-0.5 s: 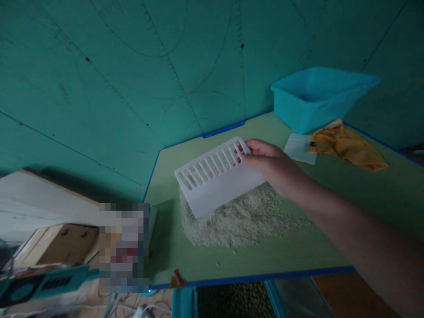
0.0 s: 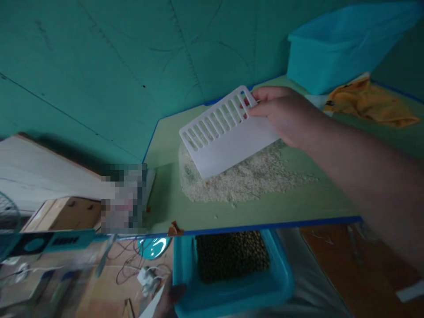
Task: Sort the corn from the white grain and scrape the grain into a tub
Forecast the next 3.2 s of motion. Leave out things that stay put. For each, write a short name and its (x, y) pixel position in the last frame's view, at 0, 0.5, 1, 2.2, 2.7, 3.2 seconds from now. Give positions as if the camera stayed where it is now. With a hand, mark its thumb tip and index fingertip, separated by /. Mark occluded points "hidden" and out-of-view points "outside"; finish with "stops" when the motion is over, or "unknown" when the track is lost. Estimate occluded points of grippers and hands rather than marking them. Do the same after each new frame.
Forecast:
white slotted plastic scraper: (227, 134) (226, 143) (224, 151) (223, 157) (227, 157) (223, 164)
teal tub holding corn: (232, 267) (233, 258) (239, 257) (241, 263) (241, 260) (240, 260)
left hand: (176, 273)/(185, 257) (186, 276)/(184, 252) (192, 278)/(192, 263) (191, 288)/(191, 275) (190, 279)/(196, 264) (187, 268)/(197, 260)
right hand: (247, 115)/(240, 111) (244, 119)/(239, 113) (239, 125)/(233, 121) (237, 131)/(231, 126) (242, 129)/(233, 124) (241, 133)/(231, 135)

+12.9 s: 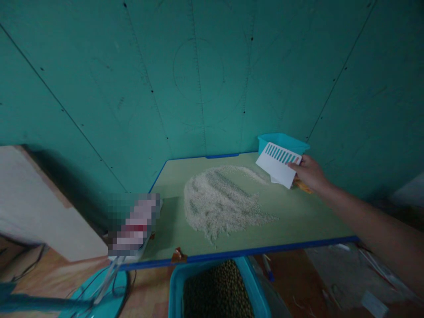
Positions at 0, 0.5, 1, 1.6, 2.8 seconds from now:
white slotted plastic scraper: hidden (257, 148) (250, 153) (222, 177) (249, 160)
teal tub holding corn: (217, 292) (213, 278) (213, 275) (213, 272) (216, 280)

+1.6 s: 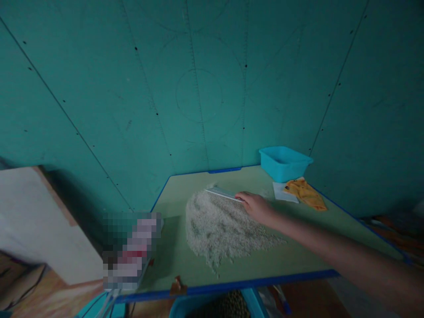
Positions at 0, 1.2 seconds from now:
white slotted plastic scraper: (224, 195) (252, 176)
teal tub holding corn: (216, 307) (219, 317)
right hand: (242, 202)/(232, 200) (261, 175)/(261, 175)

